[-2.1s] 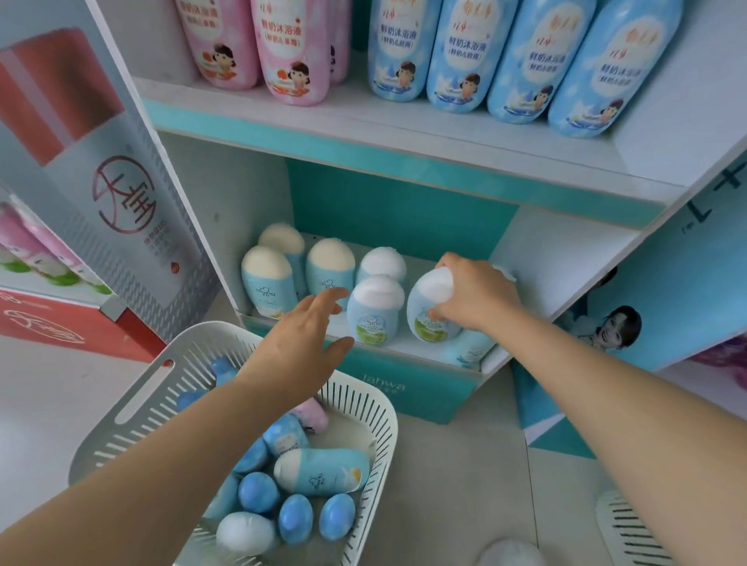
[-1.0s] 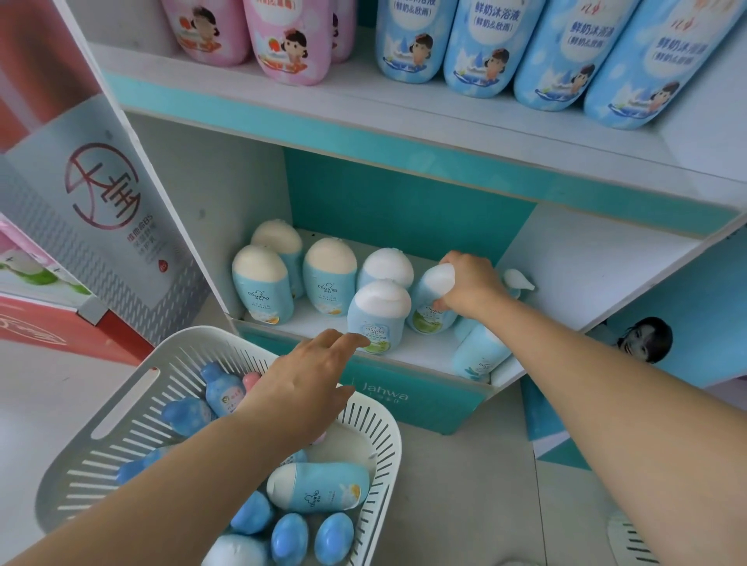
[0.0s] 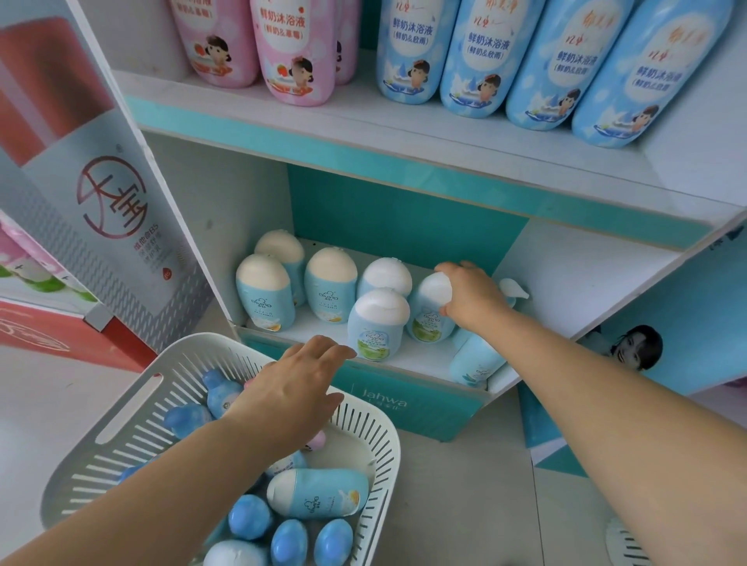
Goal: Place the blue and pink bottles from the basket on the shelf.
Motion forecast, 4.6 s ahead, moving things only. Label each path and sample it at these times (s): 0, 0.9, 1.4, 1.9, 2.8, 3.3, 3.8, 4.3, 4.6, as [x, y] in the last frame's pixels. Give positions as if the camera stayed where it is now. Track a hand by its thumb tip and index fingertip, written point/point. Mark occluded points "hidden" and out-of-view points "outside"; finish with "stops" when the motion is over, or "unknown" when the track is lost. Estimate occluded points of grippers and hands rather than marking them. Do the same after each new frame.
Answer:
blue bottle with cream cap: [317, 492] [317, 492] [317, 492] [302, 492] [296, 442] [283, 418] [261, 381] [298, 317] [303, 310]
left hand: [350, 380]/[360, 335] [138, 463]/[159, 420] [158, 491]/[181, 455] [188, 495]/[206, 464] [290, 451]/[279, 388] [295, 400]/[256, 316] [263, 419]/[245, 365] [229, 378]/[210, 337] [212, 377]/[204, 344]
right hand: [442, 309]/[438, 263] [280, 454]/[263, 411] [277, 492]/[282, 465] [309, 499]/[305, 467] [279, 472]/[283, 418] [265, 435]/[277, 373] [263, 392]/[266, 342] [298, 327]/[306, 291] [309, 314]/[316, 284]

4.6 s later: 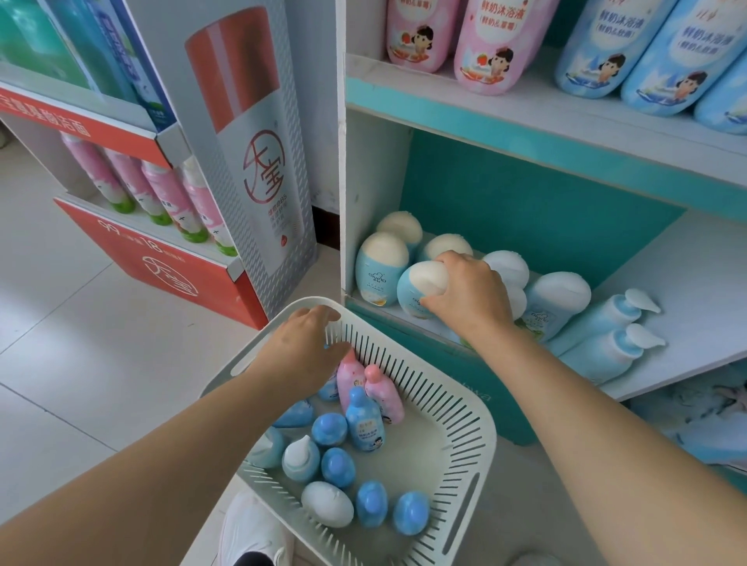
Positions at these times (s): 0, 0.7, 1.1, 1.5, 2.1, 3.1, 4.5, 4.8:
blue bottle with white cap and green label: [327, 504] [327, 504] [327, 504] [327, 504] [327, 504] [323, 501] [482, 370] [549, 366]
left hand: [347, 336]/[338, 306] [356, 346]/[351, 323] [357, 349]/[352, 323] [345, 364]/[342, 333] [276, 418]/[282, 386] [283, 432]/[289, 394] [487, 402]/[474, 342] [495, 397]/[505, 335]
right hand: [430, 294]/[437, 267] [427, 299]/[436, 268] [445, 289]/[444, 260] [435, 294]/[433, 249] [328, 459]/[317, 416] [344, 504]/[311, 485] [481, 392]/[495, 341] [550, 377]/[561, 331]

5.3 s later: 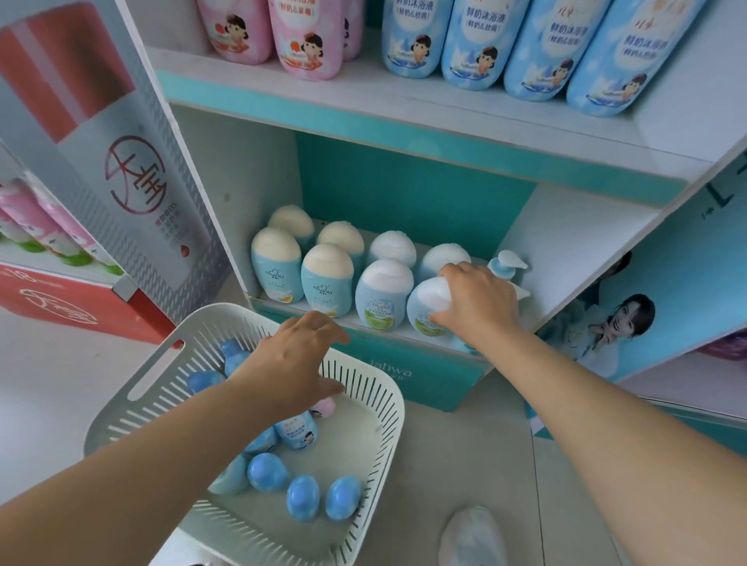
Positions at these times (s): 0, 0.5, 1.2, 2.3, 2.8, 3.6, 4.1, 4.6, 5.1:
light blue pump bottle: [230, 475] [230, 475] [230, 475] [230, 475] [225, 473] [201, 398] [289, 336] [361, 330] [427, 348]
left hand: [347, 382]/[352, 332] [337, 379]/[343, 335] [319, 384]/[331, 343] [123, 467]/[142, 436] [114, 469]/[132, 437] [201, 439]/[200, 371] [304, 354]/[291, 305] [396, 341]/[363, 308] [460, 368]/[438, 312]
right hand: [431, 312]/[442, 276] [433, 315]/[446, 286] [465, 295]/[451, 268] [209, 422]/[196, 405] [210, 463]/[210, 451] [175, 390]/[184, 374] [262, 326]/[276, 262] [354, 374]/[376, 335] [414, 379]/[427, 355]

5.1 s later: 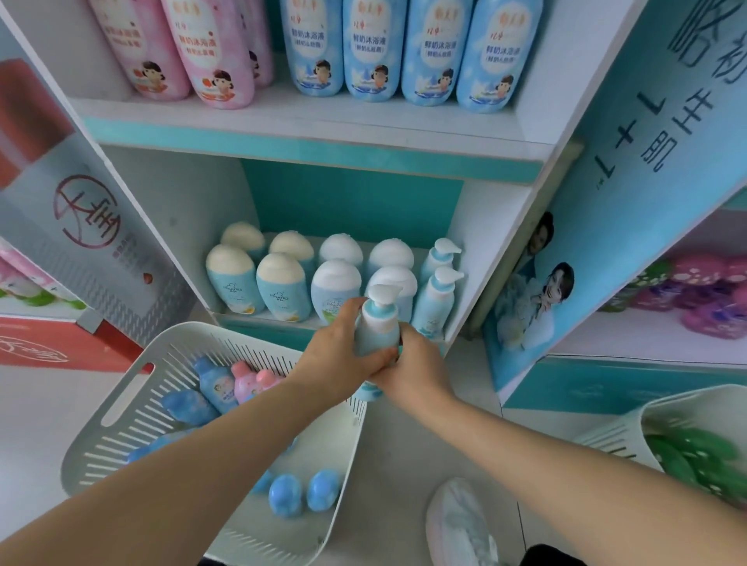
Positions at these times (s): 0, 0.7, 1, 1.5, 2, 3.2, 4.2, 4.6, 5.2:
light blue pump bottle: [377, 336] [446, 344] [396, 318] [318, 306] [308, 313] [303, 316] [347, 306] [361, 315] [426, 324]
light blue pump bottle: [435, 302] [435, 302] [435, 302] [435, 302] [434, 297] [433, 277] [430, 265] stops
light blue pump bottle: [438, 259] [438, 259] [438, 259] [438, 259] [438, 259] [436, 241] stops
left hand: [396, 347]/[374, 300] [358, 345]/[353, 312] [384, 365]/[373, 307] [342, 335]/[311, 302] [330, 344]/[302, 305] [324, 350]/[297, 308] [364, 346]/[338, 299] [376, 358]/[359, 303] [348, 366]/[347, 307]
right hand: [360, 363]/[372, 341] [419, 349]/[455, 341] [361, 335]/[395, 324] [433, 332]/[430, 326] [427, 316]/[427, 316] [422, 302]/[426, 291] [369, 326]/[356, 292] [366, 308]/[352, 256] [432, 312]/[422, 291]

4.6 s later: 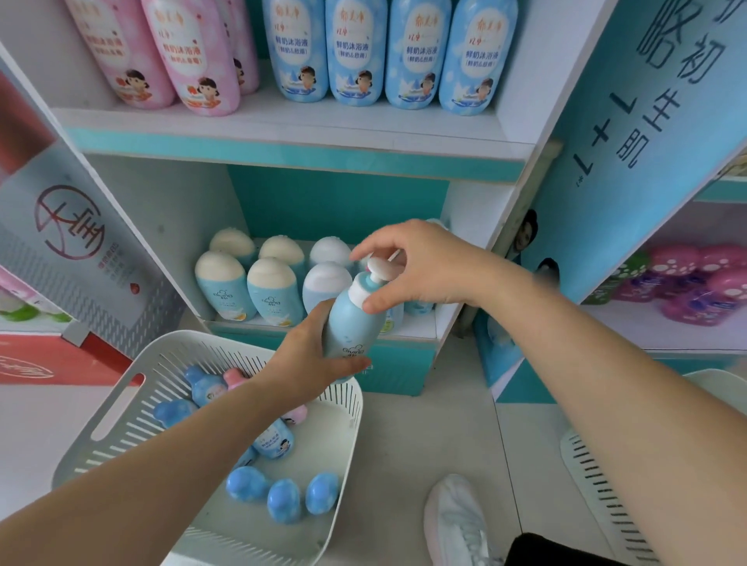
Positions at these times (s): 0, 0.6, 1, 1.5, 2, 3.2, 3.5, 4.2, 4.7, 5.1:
light blue pump bottle: [355, 315] [419, 322] [422, 308] [421, 310] [429, 297] stops
light blue pump bottle: [182, 500] [182, 500] [182, 500] [182, 500] [182, 500] [166, 488] [181, 417] [319, 304] [326, 299] [328, 297]
left hand: [371, 357]/[352, 303] [344, 366]/[341, 308] [308, 362]/[311, 314] [294, 366]/[299, 325] [209, 398]/[223, 373] [153, 470]/[159, 447] [174, 390]/[161, 379] [337, 313]/[322, 272] [338, 274]/[323, 271] [340, 266]/[320, 262]
right hand: [360, 307]/[344, 257] [424, 310]/[414, 289] [438, 293]/[436, 286] [442, 286]/[428, 278] [296, 344]/[280, 342] [244, 403]/[235, 401] [223, 421]/[212, 378] [293, 327]/[314, 311] [351, 338]/[367, 316] [408, 320]/[410, 314]

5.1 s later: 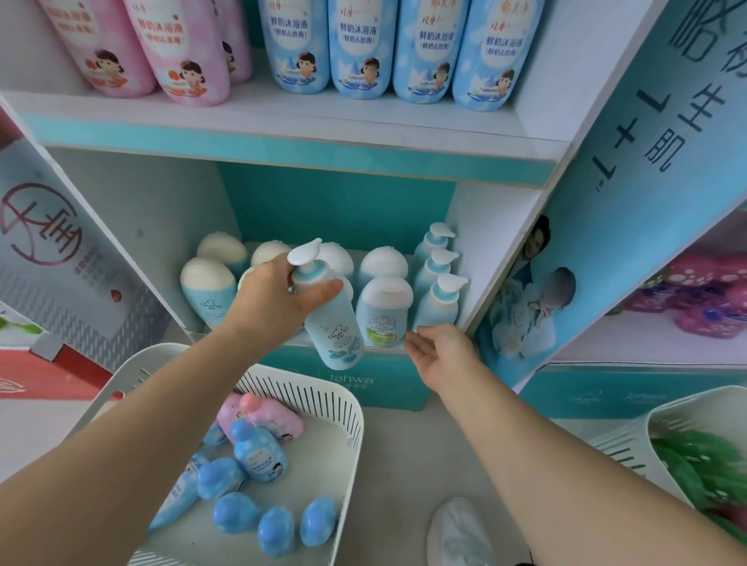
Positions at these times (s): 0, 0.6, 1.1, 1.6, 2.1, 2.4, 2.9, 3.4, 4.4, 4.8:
light blue pump bottle: [438, 307] [438, 305] [436, 305] [438, 302] [436, 302] [437, 298] [436, 290] [437, 286] [425, 283] [425, 283]
light blue pump bottle: [327, 310] [318, 311] [308, 312] [299, 312] [300, 311] [303, 314] [333, 322] [339, 325] [394, 328] [437, 311]
light blue pump bottle: [433, 273] [433, 273] [433, 273] [433, 273] [431, 265] [431, 260] [428, 254] stops
light blue pump bottle: [433, 243] [433, 243] [433, 243] [433, 243] [432, 236] [430, 233] [427, 228] [426, 224] stops
left hand: [341, 278]/[319, 273] [326, 277]/[308, 277] [319, 281]/[303, 283] [306, 282]/[294, 279] [307, 280]/[292, 277] [313, 286]/[294, 286] [350, 300]/[328, 298] [357, 304]/[337, 298] [414, 302]/[385, 256] [349, 288]/[344, 263]
right hand: [414, 334]/[415, 328] [410, 331]/[415, 329] [418, 335]/[424, 332] [414, 342]/[418, 332] [408, 332]/[410, 318] [411, 329]/[411, 315] [411, 325]/[410, 314] [409, 329]/[407, 318] [395, 287]/[388, 267] [444, 292]/[433, 273]

